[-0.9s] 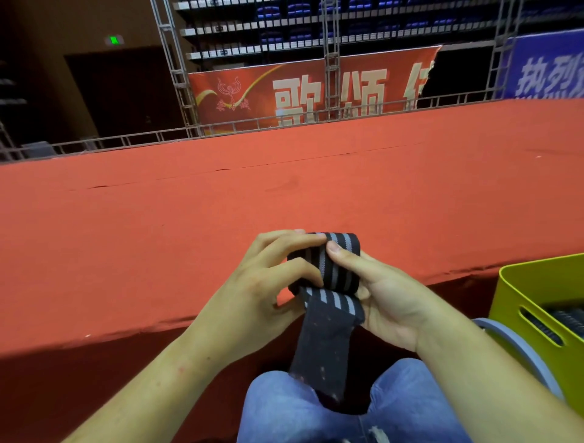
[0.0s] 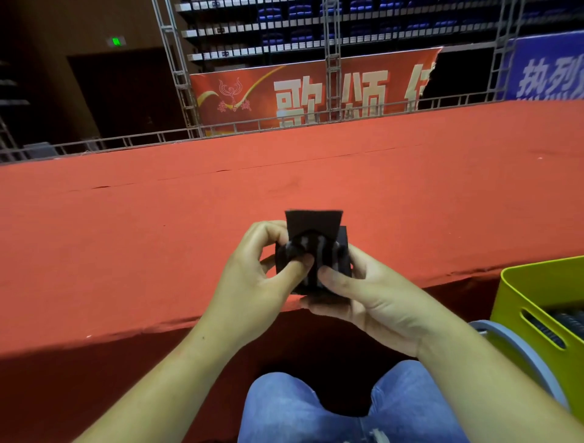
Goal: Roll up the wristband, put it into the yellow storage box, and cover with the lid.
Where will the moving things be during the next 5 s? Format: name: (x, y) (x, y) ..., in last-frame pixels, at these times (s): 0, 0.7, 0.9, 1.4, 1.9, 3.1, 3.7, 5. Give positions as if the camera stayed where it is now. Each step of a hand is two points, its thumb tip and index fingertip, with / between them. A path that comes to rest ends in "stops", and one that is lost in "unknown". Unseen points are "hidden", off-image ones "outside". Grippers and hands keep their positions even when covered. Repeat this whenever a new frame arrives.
black wristband with grey stripes: (315, 260) (316, 269) (316, 273) (319, 265) (321, 276) (350, 245) (485, 243) outside
left hand: (304, 258)/(293, 253) (316, 244)/(319, 236) (315, 236)/(315, 236) (321, 243)/(329, 236) (323, 245)/(315, 249) (361, 257)/(343, 211) (485, 263)/(489, 210) (576, 267)/(579, 234)
right hand: (318, 269)/(301, 245) (310, 275)/(299, 256) (311, 278)/(301, 257) (312, 296)/(310, 254) (314, 311)/(320, 269) (355, 267)/(357, 231) (483, 261)/(475, 228) outside

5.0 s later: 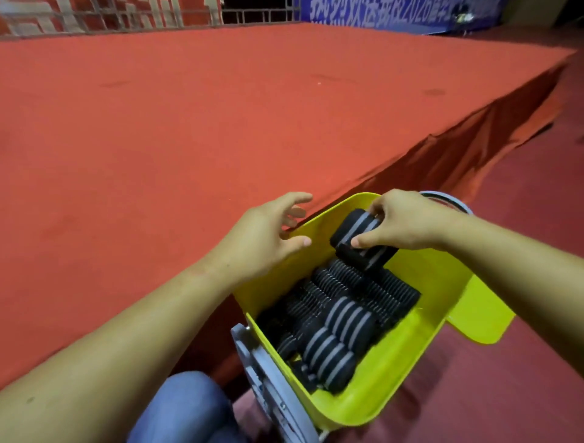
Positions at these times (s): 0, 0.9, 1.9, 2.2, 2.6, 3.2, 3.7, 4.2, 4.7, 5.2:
black wristband with grey stripes: (362, 239) (354, 248) (365, 253) (365, 253) (365, 253) (365, 253) hidden hidden hidden hidden
yellow storage box: (351, 315) (344, 311) (351, 309) (350, 311) (349, 313) (358, 312) (331, 342) (353, 343) (355, 336) (355, 336)
yellow box lid: (480, 311) (480, 311) (467, 281) (483, 270) (505, 224) (459, 176) (411, 256) (376, 290) (353, 297) (354, 297)
left hand: (310, 243)/(312, 197) (278, 246)/(290, 235) (283, 248)/(298, 235) (280, 250)/(292, 238) (279, 250)/(288, 236) (278, 253)/(284, 238) (271, 194)/(284, 206) (279, 235)/(287, 230) (261, 245)/(271, 237) (257, 246)/(266, 242)
right hand: (350, 246)/(369, 234) (342, 257)/(367, 243) (483, 308)/(526, 308) (497, 289)/(499, 279) (511, 222)/(505, 213) (444, 208)/(424, 171) (359, 319)/(332, 236) (381, 237)/(402, 209) (412, 236)/(433, 228) (412, 234)/(435, 224)

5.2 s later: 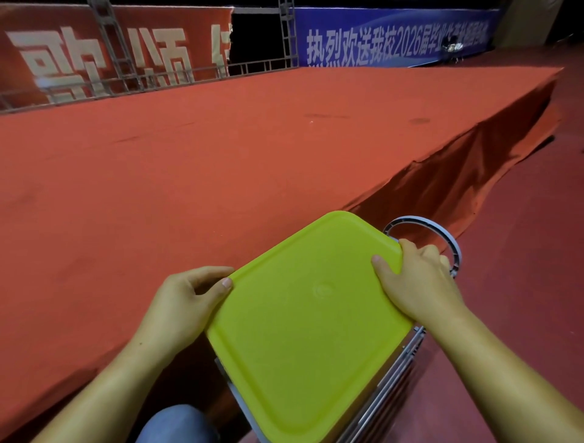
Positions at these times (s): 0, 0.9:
left hand: (228, 277)/(236, 273) (235, 283)/(249, 276)
right hand: (374, 258)/(399, 247) (326, 255)/(345, 224)

